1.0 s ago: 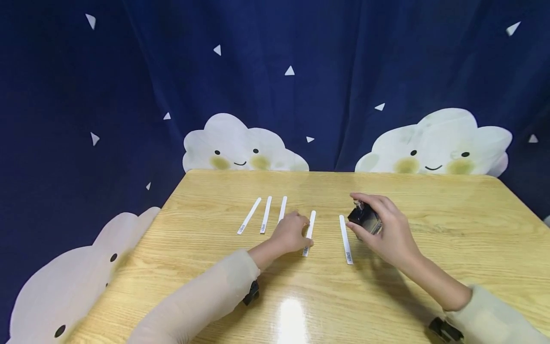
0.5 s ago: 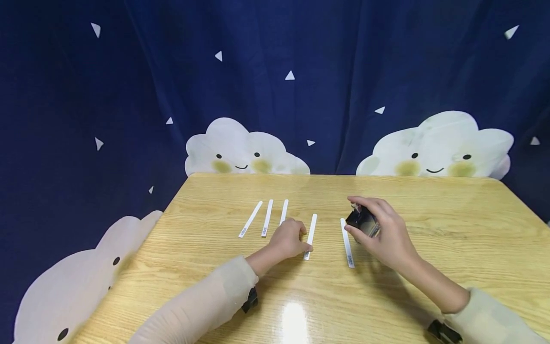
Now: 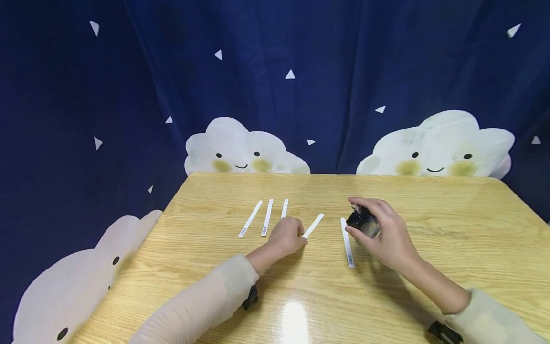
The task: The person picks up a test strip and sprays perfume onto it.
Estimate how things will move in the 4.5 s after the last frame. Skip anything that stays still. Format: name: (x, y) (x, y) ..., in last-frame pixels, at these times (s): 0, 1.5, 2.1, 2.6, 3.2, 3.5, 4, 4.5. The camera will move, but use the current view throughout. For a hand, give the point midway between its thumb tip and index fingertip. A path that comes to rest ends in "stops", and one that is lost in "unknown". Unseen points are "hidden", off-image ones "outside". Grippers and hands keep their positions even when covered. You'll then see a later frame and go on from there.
dark glass perfume bottle: (363, 222) (358, 223) (353, 222) (351, 219) stops
white paper test strip: (312, 227) (303, 221) (303, 219) (309, 220) (313, 218) (316, 220) stops
left hand: (306, 239) (302, 232) (305, 230) (310, 230) (313, 231) (316, 233) stops
right hand: (351, 214) (346, 216) (342, 215) (339, 213) stops

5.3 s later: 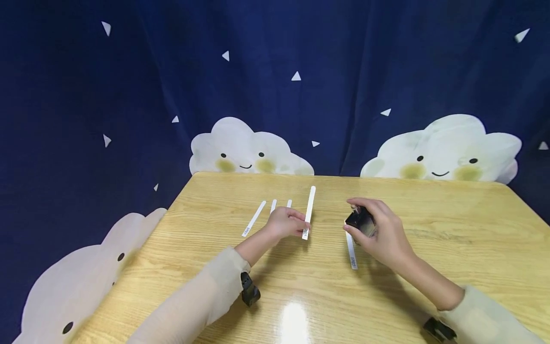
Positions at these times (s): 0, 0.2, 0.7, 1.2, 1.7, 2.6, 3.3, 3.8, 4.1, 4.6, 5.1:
dark glass perfume bottle: (361, 221) (363, 221) (367, 222) (368, 221) (377, 224) (390, 228) (386, 229) stops
white paper test strip: (351, 246) (351, 246) (351, 246) (351, 246) (350, 244) (317, 229) (327, 230) (324, 226) (335, 233) (337, 236) (327, 224)
left hand: (311, 224) (309, 222) (306, 221) (314, 224) (349, 246) (321, 237) (330, 241) (320, 237) (316, 239) (319, 240) (324, 238)
right hand: (349, 214) (351, 214) (355, 215) (356, 214) (364, 216) (378, 222) stops

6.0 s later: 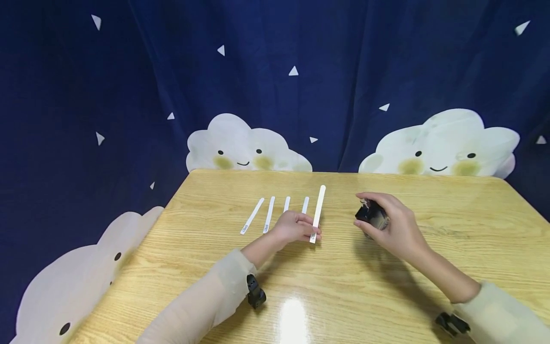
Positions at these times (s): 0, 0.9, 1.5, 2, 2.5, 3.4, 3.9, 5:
dark glass perfume bottle: (371, 215) (362, 207) (360, 205) (357, 210) (355, 211) (355, 211) (352, 212) (357, 211)
white paper test strip: (318, 213) (323, 213) (327, 215) (325, 214) (330, 216) (328, 216) (332, 216) (326, 217)
left hand: (320, 228) (323, 227) (324, 229) (325, 229) (330, 230) (329, 231) (337, 231) (326, 231)
right hand: (359, 209) (352, 201) (349, 199) (348, 201) (345, 202) (345, 203) (343, 205) (348, 201)

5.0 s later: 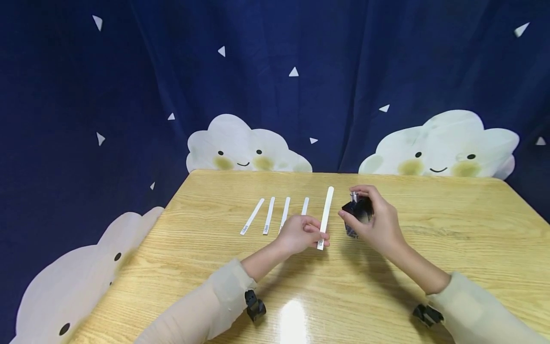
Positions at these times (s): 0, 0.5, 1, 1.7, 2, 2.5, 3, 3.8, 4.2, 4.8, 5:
dark glass perfume bottle: (357, 212) (354, 214) (354, 213) (353, 214) (353, 215) (352, 216) (351, 218) (359, 216) (370, 220) (375, 221) (376, 222)
right hand: (348, 201) (346, 205) (346, 203) (345, 206) (344, 206) (343, 207) (342, 210) (351, 206) (363, 210) (369, 213) (372, 215)

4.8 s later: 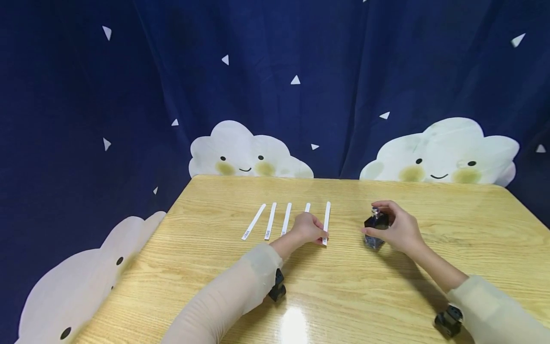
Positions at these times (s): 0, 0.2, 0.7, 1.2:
right hand: (370, 218) (373, 220) (375, 224) (377, 227)

